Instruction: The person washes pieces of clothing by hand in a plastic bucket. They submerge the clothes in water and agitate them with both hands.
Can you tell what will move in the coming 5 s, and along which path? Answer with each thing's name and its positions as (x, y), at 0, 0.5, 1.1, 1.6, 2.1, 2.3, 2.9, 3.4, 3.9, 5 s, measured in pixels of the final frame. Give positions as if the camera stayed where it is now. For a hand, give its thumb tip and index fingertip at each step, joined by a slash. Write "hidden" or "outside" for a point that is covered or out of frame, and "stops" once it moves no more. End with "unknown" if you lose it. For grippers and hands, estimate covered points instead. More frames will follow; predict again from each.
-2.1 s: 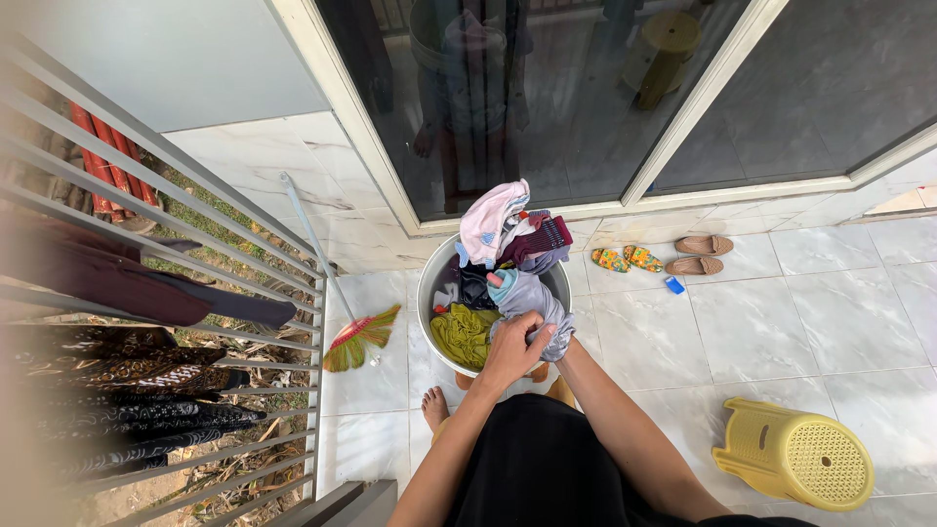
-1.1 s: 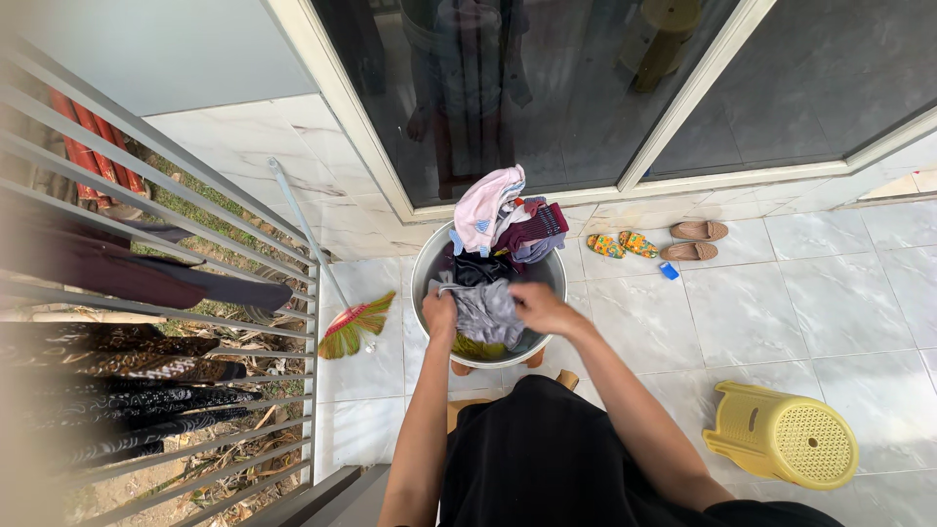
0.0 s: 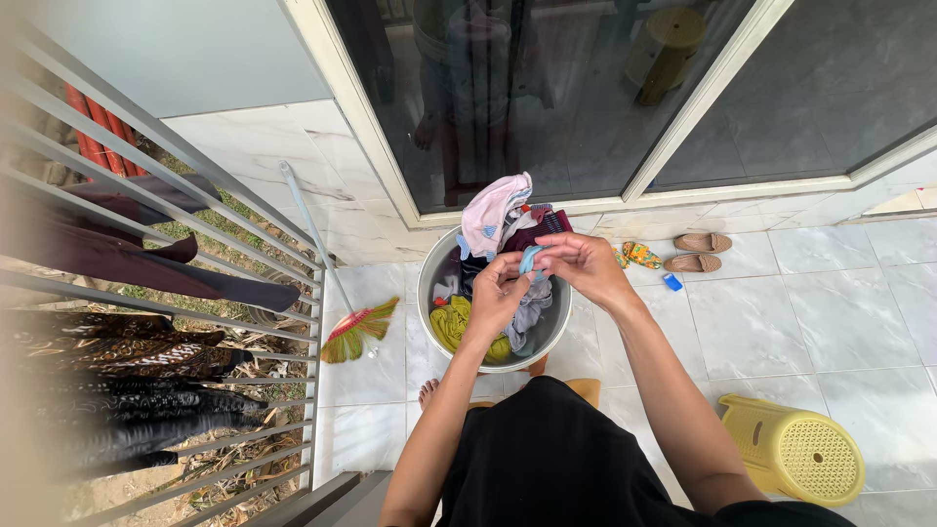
grey patterned pants with blue cuffs: (530, 303) (527, 305) (519, 313) (532, 294) (543, 289) (543, 290) (493, 304) (493, 292) (494, 294) (487, 286)
left hand: (532, 275)/(530, 260) (514, 276)/(512, 263) (508, 269)/(515, 265) (515, 321)/(506, 303) (546, 318)/(529, 296) (529, 318)/(523, 302) (474, 285)/(461, 292) (453, 288)/(461, 254) (464, 271)/(473, 244) (468, 289)/(464, 230)
right hand: (550, 265)/(538, 243) (541, 266)/(533, 261) (546, 255)/(540, 268) (632, 230)/(608, 242) (640, 226)/(608, 232) (658, 219)/(629, 227) (522, 292)/(519, 284) (519, 282)/(511, 278) (540, 304)/(526, 298) (510, 294)/(510, 286)

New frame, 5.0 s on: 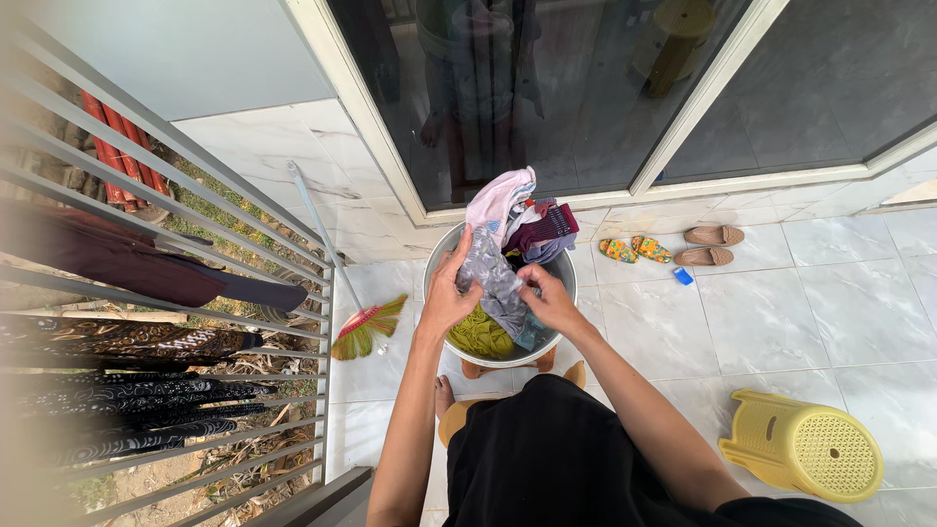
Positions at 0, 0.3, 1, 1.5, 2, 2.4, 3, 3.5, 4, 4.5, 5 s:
grey patterned pants with blue cuffs: (495, 283) (510, 277) (507, 292) (529, 287) (521, 288) (513, 273) (544, 269) (533, 273) (524, 280) (514, 281) (491, 290)
left hand: (475, 286)/(470, 226) (482, 288)/(471, 232) (487, 271)/(484, 251) (495, 274)/(472, 262) (498, 274)/(491, 271) (505, 257)/(501, 239) (540, 291)/(546, 269) (526, 284)/(527, 269) (540, 304)/(538, 292) (514, 306)/(514, 291) (498, 322)/(504, 306)
right hand: (519, 290)/(518, 283) (542, 262)/(543, 263) (532, 295)/(533, 281) (558, 269)/(545, 262) (556, 262)/(550, 255) (532, 295)/(523, 289) (532, 278)/(526, 269) (528, 271)/(516, 268) (516, 280)/(508, 281) (516, 269)/(504, 274) (492, 271)/(485, 273)

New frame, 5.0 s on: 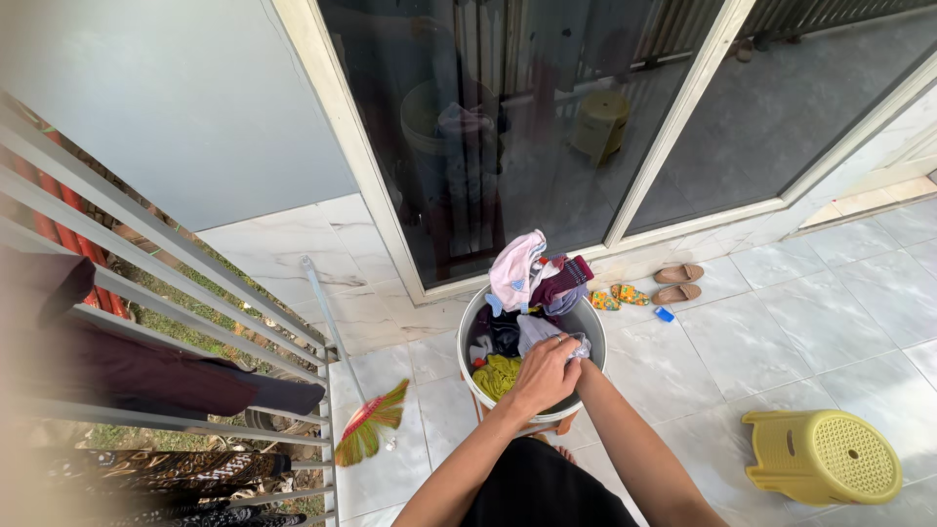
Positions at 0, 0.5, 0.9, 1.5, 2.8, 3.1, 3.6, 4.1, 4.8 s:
grey patterned pants with blue cuffs: (546, 335) (555, 333) (531, 339) (540, 324) (529, 307) (531, 320) (513, 340) (569, 337) (568, 338)
left hand: (576, 359)/(576, 343) (551, 333)/(542, 341) (566, 344)/(555, 351) (600, 333)/(588, 339) (554, 320)/(546, 332) (553, 346)/(539, 352) (484, 313)/(476, 324) (478, 321)/(472, 328) (564, 323)/(563, 321)
right hand: (533, 320)/(524, 324) (535, 341)/(528, 309) (536, 329)/(522, 317) (524, 328)/(509, 322) (511, 326)/(503, 314) (508, 330)/(502, 317) (521, 352)/(517, 333) (695, 300)/(697, 290) (585, 309)/(580, 288)

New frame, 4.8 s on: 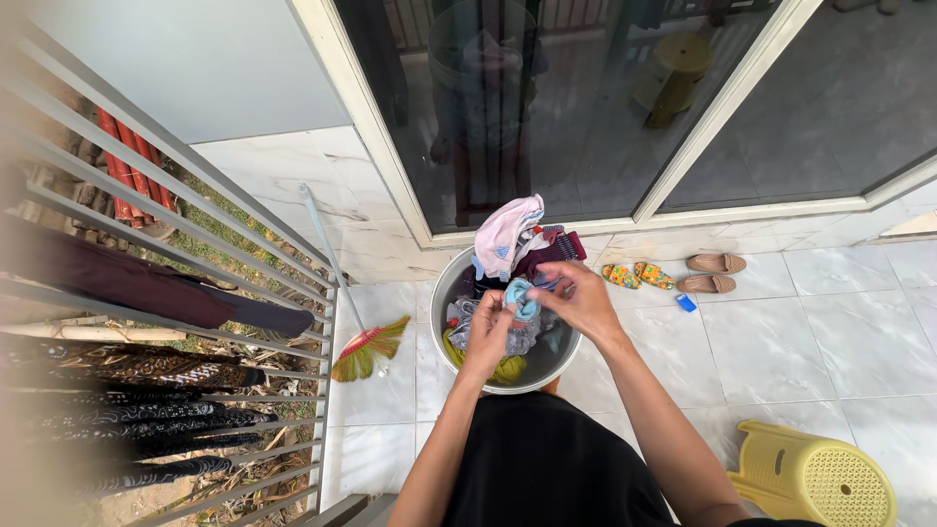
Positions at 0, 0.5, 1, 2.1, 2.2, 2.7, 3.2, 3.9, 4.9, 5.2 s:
left hand: (514, 305)/(515, 303) (509, 305)/(510, 299) (510, 300)/(511, 296) (515, 298)/(519, 296) (497, 293)/(498, 293) (501, 343)/(495, 326) (493, 335)/(488, 303) (490, 304)/(488, 297) (507, 321)/(505, 324) (475, 317)/(477, 306)
right hand: (534, 296)/(538, 273) (541, 295)/(533, 299) (546, 296)/(538, 299) (533, 324)/(531, 306) (546, 309)/(539, 301) (539, 333)/(536, 308) (532, 319)/(526, 323) (567, 308)/(558, 292) (518, 344)/(521, 346) (546, 317)/(544, 311)

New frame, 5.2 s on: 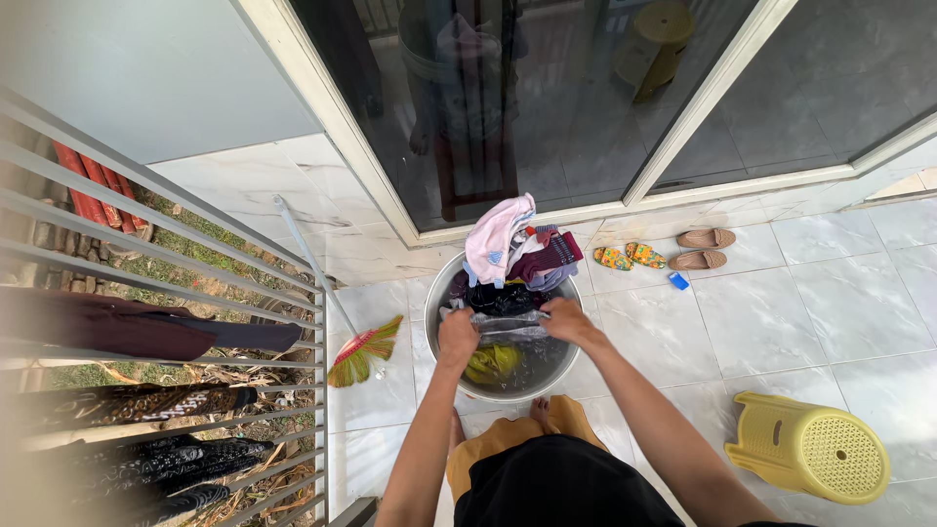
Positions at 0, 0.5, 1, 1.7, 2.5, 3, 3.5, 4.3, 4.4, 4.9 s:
grey patterned pants with blue cuffs: (508, 325) (496, 323) (509, 306) (505, 320) (498, 324) (512, 309) (510, 316) (509, 302) (508, 306) (503, 320)
left hand: (472, 325)/(473, 313) (466, 316)/(461, 299) (458, 248)/(454, 234) (486, 313)/(486, 308) (493, 343)/(496, 333) (510, 310)/(506, 298) (495, 296)/(520, 301) (478, 295)/(508, 292) (482, 294)/(514, 297) (492, 293)/(502, 300)
right hand: (543, 319)/(541, 313) (530, 318)/(529, 292) (591, 242)/(593, 237) (530, 311)/(524, 293) (520, 346)/(519, 340) (523, 307)/(512, 310) (492, 337)/(503, 319) (518, 325)/(516, 290) (515, 327)/(509, 301) (519, 307)/(524, 305)

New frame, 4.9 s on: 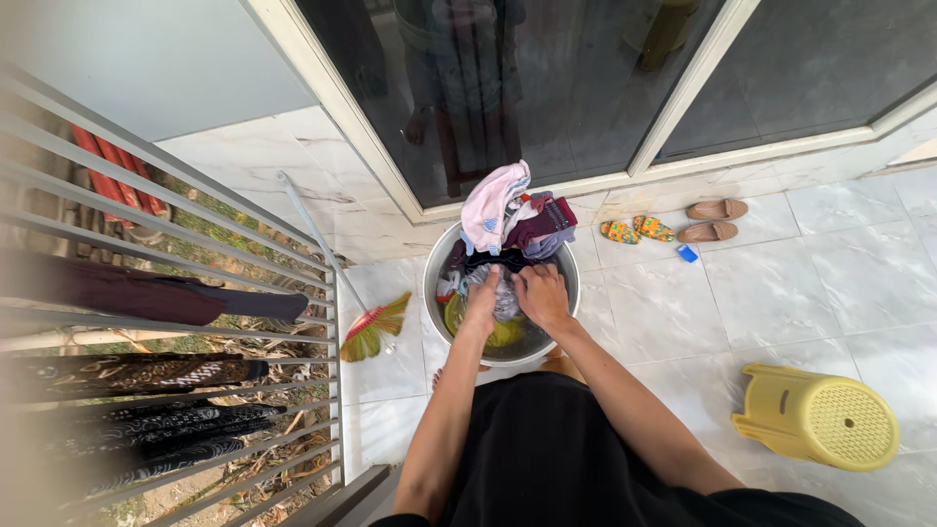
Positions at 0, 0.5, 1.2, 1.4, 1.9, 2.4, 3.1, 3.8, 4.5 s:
left hand: (490, 266)/(501, 274) (468, 274)/(496, 274) (476, 279)/(497, 279) (473, 277)/(498, 277) (492, 275)/(501, 270) (504, 298)/(502, 282) (486, 275)/(505, 273) (485, 272)/(501, 275) (491, 263)/(507, 275)
right hand: (514, 278)/(520, 276) (506, 309)/(500, 284) (507, 302)/(510, 275) (508, 306)/(500, 280) (519, 278)/(524, 285) (507, 282)/(511, 270) (500, 265)/(509, 271) (508, 276)/(516, 268) (491, 320)/(488, 296)

